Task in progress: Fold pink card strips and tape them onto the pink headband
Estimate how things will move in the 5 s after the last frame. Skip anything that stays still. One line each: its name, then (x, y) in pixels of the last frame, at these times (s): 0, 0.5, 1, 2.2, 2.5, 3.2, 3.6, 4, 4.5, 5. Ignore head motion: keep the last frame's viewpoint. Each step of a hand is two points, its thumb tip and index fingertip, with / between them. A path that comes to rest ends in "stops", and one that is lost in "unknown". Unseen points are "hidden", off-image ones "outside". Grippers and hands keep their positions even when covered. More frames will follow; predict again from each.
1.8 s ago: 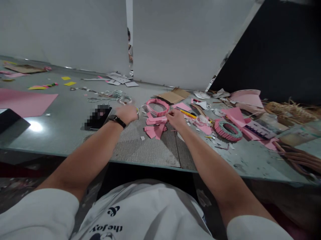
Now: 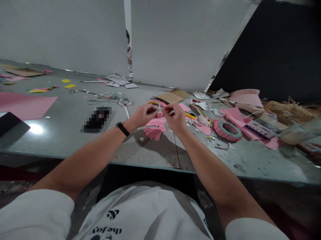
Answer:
roll of white tape with yellow core: (154, 107) (151, 108) (153, 110) hidden hidden (128, 114) stops
pink card strip: hidden hidden hidden (156, 122) (156, 122) (159, 121) (159, 122) (150, 112) (151, 114) (152, 114)
left hand: (156, 113)/(156, 115) (155, 116)/(152, 118) (156, 118)/(154, 120) (138, 112)/(137, 114) (141, 114)/(137, 115) (160, 118)/(160, 118) (161, 120)/(159, 119) (151, 108)/(147, 110) (152, 110)/(149, 112) (153, 112)/(152, 113)
right hand: (162, 109)/(163, 110) (159, 115)/(158, 114) (160, 118)/(158, 118) (160, 130)/(157, 116) (161, 127)/(157, 114) (158, 114)/(164, 104) (163, 111)/(166, 106) (157, 128)/(150, 116) (158, 127)/(150, 119) (163, 115)/(160, 112)

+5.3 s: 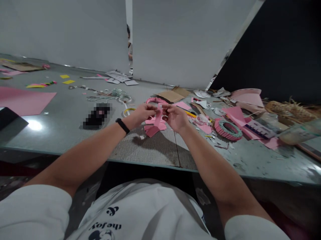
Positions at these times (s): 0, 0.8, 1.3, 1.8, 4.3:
left hand: (161, 113)/(159, 114) (165, 113)/(162, 113) (164, 111)/(161, 110) (163, 106)/(160, 109) unknown
right hand: (168, 111)/(163, 106) (168, 109)/(163, 105) (169, 108)/(162, 104) (167, 110)/(161, 105) (168, 111)/(170, 117)

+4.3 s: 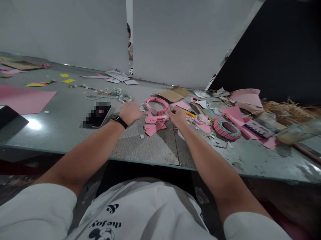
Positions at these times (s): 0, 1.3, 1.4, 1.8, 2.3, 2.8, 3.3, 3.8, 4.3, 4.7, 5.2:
roll of white tape with yellow core: hidden (136, 104) (134, 101) (134, 92) (156, 103) (154, 104) stops
right hand: (168, 111)/(169, 116) (166, 113)/(166, 117) (166, 113)/(166, 117) (164, 113)/(163, 114) (159, 109)/(159, 98) (161, 110)/(158, 104) (160, 111)/(160, 108) (159, 113)/(161, 109) (159, 113)/(161, 110) (158, 113)/(161, 109) (157, 112)/(160, 107)

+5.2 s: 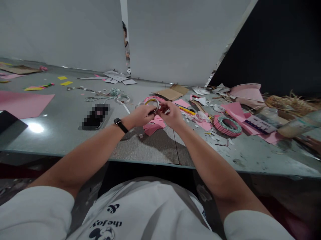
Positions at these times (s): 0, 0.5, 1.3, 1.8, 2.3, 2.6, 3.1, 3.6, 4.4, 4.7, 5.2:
roll of white tape with yellow core: (152, 105) (153, 105) (153, 105) (153, 105) (153, 105) (153, 105) (154, 107) (146, 101) (133, 109) (128, 112) (128, 112)
left hand: (152, 116)/(152, 118) (153, 114)/(153, 117) (153, 115)/(154, 118) (153, 115)/(154, 118) (155, 109)/(153, 114) (154, 110)/(150, 115) (154, 113)/(150, 117) (149, 106)/(144, 112) (141, 112)/(136, 114) (152, 115)/(151, 117) (159, 117)/(156, 117)
right hand: (156, 112)/(159, 107) (157, 111)/(159, 106) (157, 108)/(159, 106) (157, 108)/(160, 106) (160, 107)/(163, 107) (158, 109)/(162, 104) (159, 114)/(158, 115) (170, 110)/(169, 109) (157, 122)/(154, 110) (158, 121)/(156, 108) (156, 116)/(161, 103)

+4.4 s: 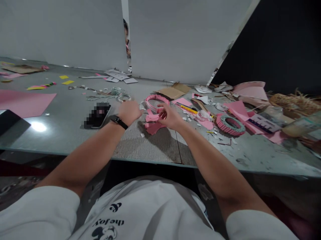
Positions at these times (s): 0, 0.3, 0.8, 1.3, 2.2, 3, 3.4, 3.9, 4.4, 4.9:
roll of white tape with yellow core: (135, 108) (130, 111) (130, 111) (130, 111) (130, 111) (130, 111) (130, 111) (130, 111) (137, 111) (150, 95)
pink card strip: (153, 117) (154, 119) (156, 120) (157, 114) (157, 114) (155, 117) (155, 120) (157, 118) (154, 117) (153, 108)
left hand: (143, 111)/(137, 112) (154, 114)/(153, 115) (161, 115)/(158, 116) unknown
right hand: (159, 121)/(156, 109) (160, 120)/(158, 107) (158, 115)/(163, 101) (164, 103)/(165, 100) (166, 102)/(157, 101) (165, 100)/(164, 97) (157, 109)/(159, 104) (158, 112)/(159, 109) (161, 115)/(164, 120) (156, 109)/(157, 102)

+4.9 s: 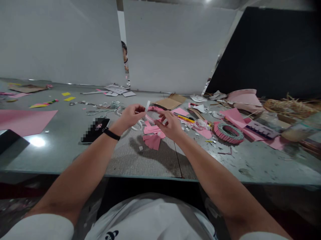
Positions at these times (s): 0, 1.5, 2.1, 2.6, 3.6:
roll of white tape with yellow core: (146, 109) (155, 111) (155, 115) (152, 113) (152, 116)
left hand: (147, 115)/(145, 114) (150, 123)/(153, 124) (156, 125)/(152, 128) (152, 120)/(151, 125) (155, 122)/(154, 126)
right hand: (154, 121)/(155, 114) (153, 121)/(158, 110) (155, 124)/(161, 118) (158, 119)/(159, 114) (157, 124)/(156, 124)

